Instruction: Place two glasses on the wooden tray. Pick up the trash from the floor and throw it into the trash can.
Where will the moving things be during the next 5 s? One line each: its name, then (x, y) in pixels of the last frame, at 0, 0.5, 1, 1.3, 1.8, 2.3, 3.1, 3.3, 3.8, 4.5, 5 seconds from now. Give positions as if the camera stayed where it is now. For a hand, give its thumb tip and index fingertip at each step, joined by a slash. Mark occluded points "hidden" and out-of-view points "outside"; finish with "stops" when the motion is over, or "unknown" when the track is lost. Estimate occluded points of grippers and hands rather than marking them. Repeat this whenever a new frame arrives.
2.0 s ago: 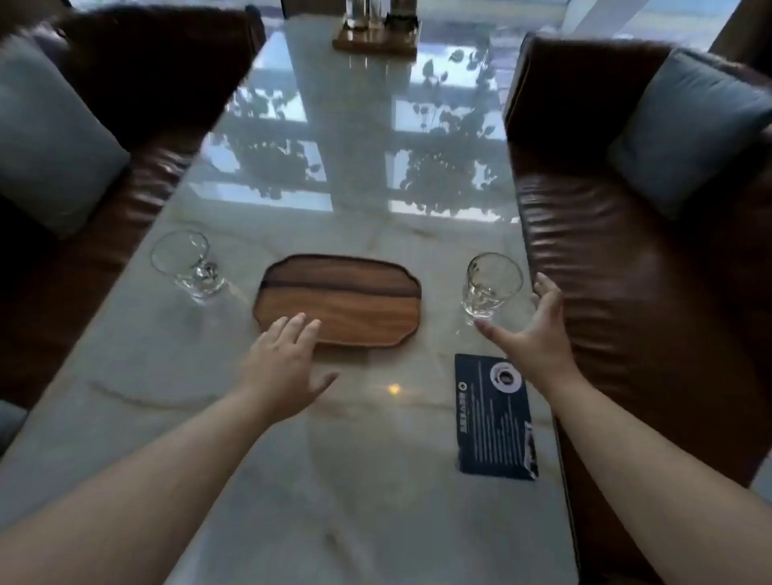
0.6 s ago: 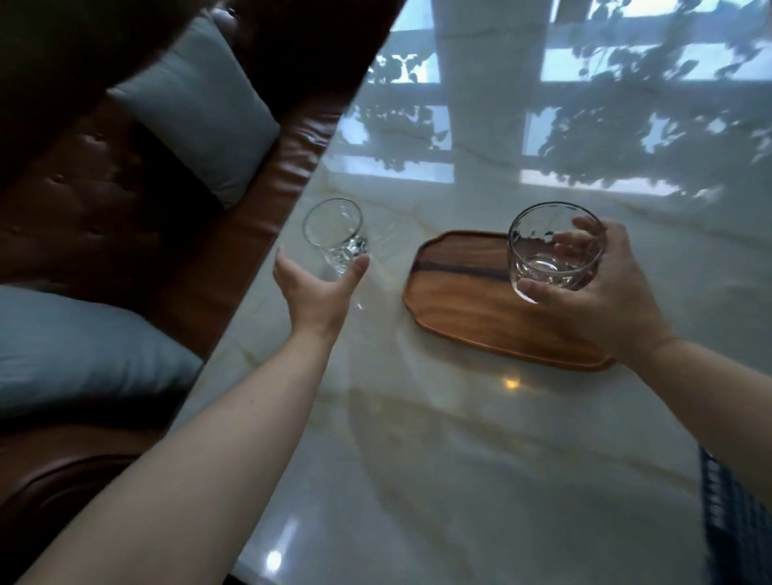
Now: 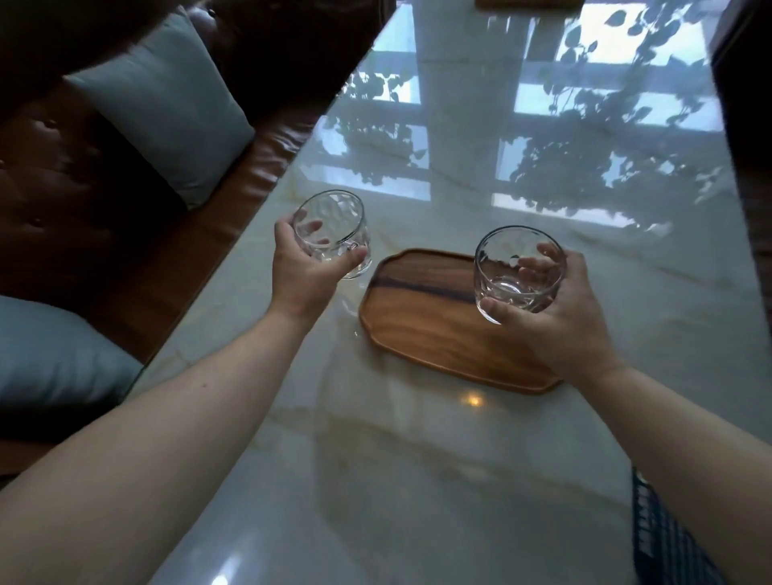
clear drinking glass: (516, 275) (534, 291) (523, 292) (520, 293) (537, 266) (537, 266) (537, 266) hidden hidden hidden hidden
clear drinking glass: (334, 232) (419, 263) (410, 271) (410, 270) (445, 260) (445, 260) (445, 260) hidden hidden hidden hidden
small twisted white paper scrap: hidden hidden hidden hidden outside outside outside outside outside (305, 575) outside
small crumpled white tissue: hidden hidden hidden hidden hidden hidden (310, 560) (310, 560) (310, 560) (310, 560) outside
left hand: (365, 251)/(312, 216) (451, 297)/(404, 240) (450, 313)/(395, 256) (444, 326)/(370, 260) (355, 496)/(321, 380) outside outside outside outside outside outside
right hand: (482, 303)/(533, 246) (511, 327)/(562, 270) (500, 337)/(550, 280) (496, 344)/(553, 276) (486, 510)/(552, 411) outside outside outside outside (306, 575)/(311, 568) outside

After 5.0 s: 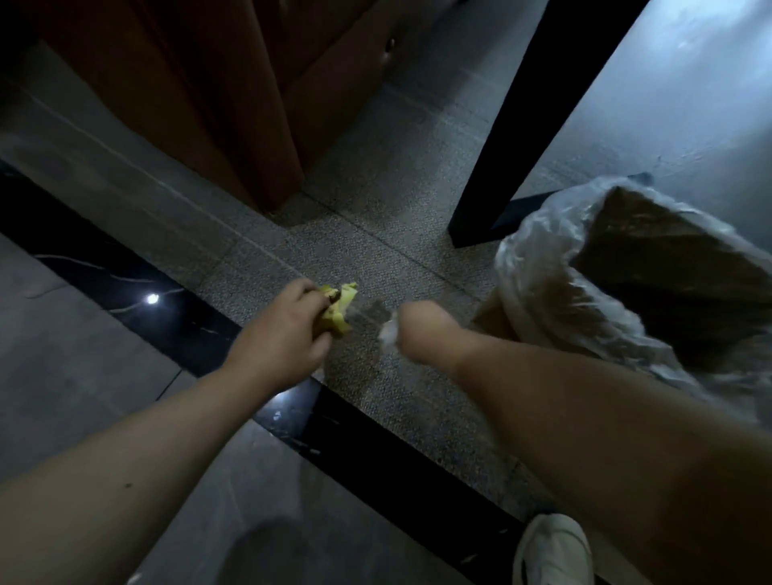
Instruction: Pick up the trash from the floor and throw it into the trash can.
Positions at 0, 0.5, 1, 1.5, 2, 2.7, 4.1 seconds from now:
crumpled yellow wrapper: (338, 308) (517, 206) (593, 273) (560, 284) (532, 293) stops
small twisted white paper scrap: (388, 334) (730, 257) hidden hidden hidden hidden hidden
small crumpled white tissue: (390, 329) (757, 248) hidden hidden hidden hidden hidden
white tissue piece: (735, 429) (735, 429) (735, 429) (735, 429) (735, 429) (749, 445) outside
white tissue piece: (725, 468) (725, 468) (725, 468) (725, 468) (725, 468) (723, 508) outside
left hand: (334, 331)/(328, 308) (566, 231)/(566, 186) (644, 308)/(666, 248) outside outside (755, 455)/(751, 433) outside
right hand: (400, 339)/(405, 338) (731, 260)/(748, 247) outside outside outside (745, 513)/(748, 510) outside

